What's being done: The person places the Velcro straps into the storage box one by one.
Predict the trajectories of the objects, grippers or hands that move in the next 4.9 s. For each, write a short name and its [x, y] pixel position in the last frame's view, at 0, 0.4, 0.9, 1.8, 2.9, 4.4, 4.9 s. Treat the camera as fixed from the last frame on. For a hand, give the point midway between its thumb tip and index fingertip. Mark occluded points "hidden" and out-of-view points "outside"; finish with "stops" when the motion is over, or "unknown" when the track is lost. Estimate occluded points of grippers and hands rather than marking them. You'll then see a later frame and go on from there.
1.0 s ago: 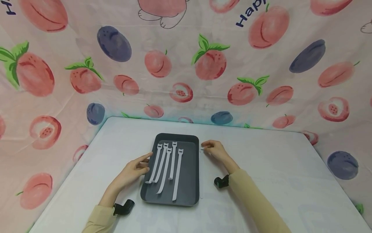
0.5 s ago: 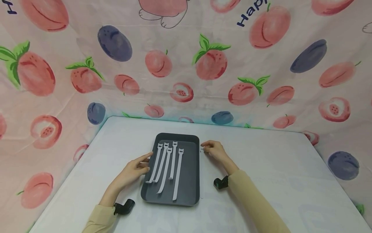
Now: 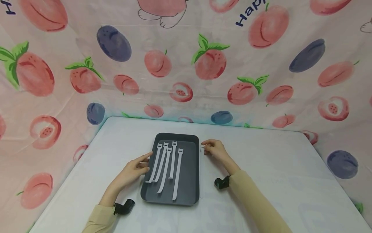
white Velcro strap: [202, 171] [203, 169] [205, 167] [210, 162] [212, 160] [203, 163] [195, 165]
right hand: [204, 145] [207, 145] [210, 143] [216, 140] [220, 133] [208, 132] [199, 135]

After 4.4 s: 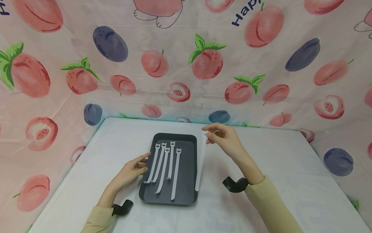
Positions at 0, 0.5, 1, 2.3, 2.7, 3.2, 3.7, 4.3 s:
white Velcro strap: [201, 162] [193, 165] [189, 166] [186, 167] [185, 168] stops
right hand: [205, 131] [197, 135] [192, 137] [188, 140] [187, 141] [188, 143] [189, 144] unknown

